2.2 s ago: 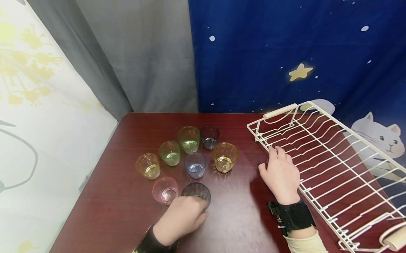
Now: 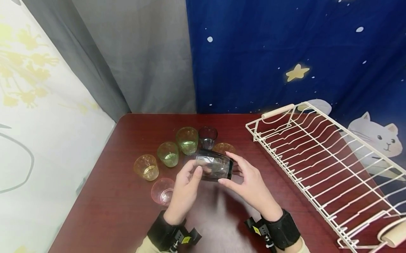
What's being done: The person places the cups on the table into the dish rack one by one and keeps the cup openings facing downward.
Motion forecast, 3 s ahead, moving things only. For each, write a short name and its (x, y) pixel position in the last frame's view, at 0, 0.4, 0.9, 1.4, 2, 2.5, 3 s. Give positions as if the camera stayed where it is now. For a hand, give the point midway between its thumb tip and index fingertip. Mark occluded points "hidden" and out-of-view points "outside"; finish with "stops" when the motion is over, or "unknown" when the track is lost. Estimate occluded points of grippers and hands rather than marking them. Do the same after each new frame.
large dark gray glass cup: (213, 166) (213, 163) (211, 157) (220, 145) (245, 125) (261, 117) (277, 113)
left hand: (209, 165) (207, 164) (202, 164) (191, 169) (177, 186) (177, 192) (176, 191)
right hand: (226, 166) (226, 164) (222, 156) (227, 140) (250, 118) (267, 108) (284, 103)

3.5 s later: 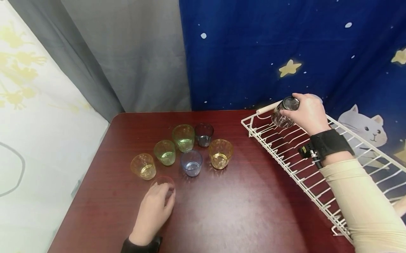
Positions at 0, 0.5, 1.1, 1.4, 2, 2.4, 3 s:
large dark gray glass cup: (285, 112) (293, 114) stops
right hand: (290, 103) (297, 105) (298, 106) (297, 105) (297, 105) (297, 105) (300, 97)

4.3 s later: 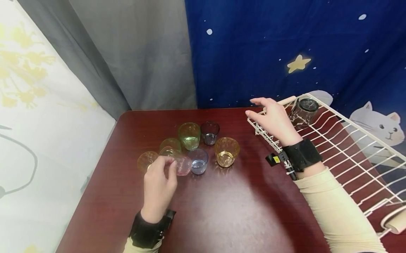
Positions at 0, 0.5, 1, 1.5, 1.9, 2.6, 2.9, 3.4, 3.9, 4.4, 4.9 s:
pink glass cup: (177, 164) (187, 158) (205, 157) (211, 155) (214, 156) (217, 154) (220, 152) (224, 149) (226, 142) (243, 126) (274, 111)
left hand: (177, 162) (181, 156) (196, 155) (202, 155) (206, 156) (208, 157) (209, 155) (208, 154) (205, 154) (197, 158) (180, 157)
right hand: (253, 107) (243, 123) (230, 144) (224, 155) (226, 156) (230, 152) (233, 150) (236, 145) (237, 138) (252, 121) (282, 102)

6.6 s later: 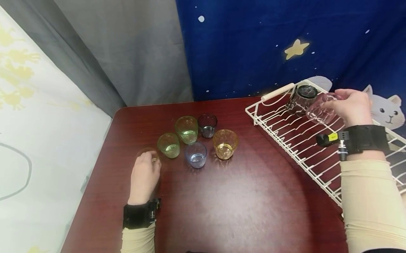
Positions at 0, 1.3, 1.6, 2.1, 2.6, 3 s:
pink glass cup: (324, 109) (320, 117) (322, 116) (320, 117) (326, 116) (326, 116)
small yellow glass cup: (148, 158) (148, 159) (147, 159) (147, 159) (145, 158) (140, 152)
left hand: (159, 157) (159, 160) (159, 160) (158, 160) (154, 158) (148, 153)
right hand: (332, 97) (328, 108) (329, 108) (325, 105) (314, 93) (296, 91)

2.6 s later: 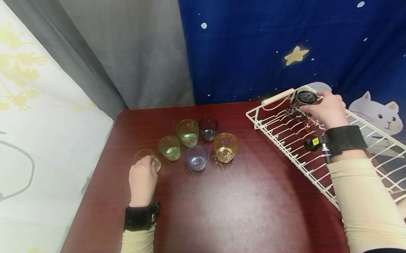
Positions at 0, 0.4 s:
right hand: (313, 98) (296, 96)

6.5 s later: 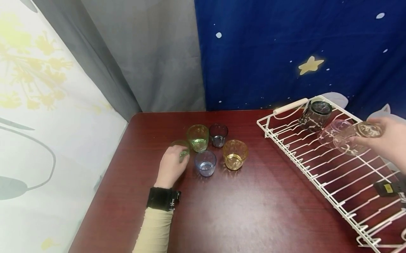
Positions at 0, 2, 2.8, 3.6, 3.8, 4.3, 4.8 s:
small yellow glass cup: (358, 136) (358, 150) (371, 151) stops
small green glass cup: (180, 151) (177, 151) (175, 146) (199, 149) (208, 151) (229, 156) (237, 160)
left hand: (190, 152) (187, 154) (183, 148) (200, 151) (208, 155) (221, 162) (228, 166)
right hand: (365, 130) (369, 141) (328, 133) (271, 147) (264, 149) (252, 155) (243, 161)

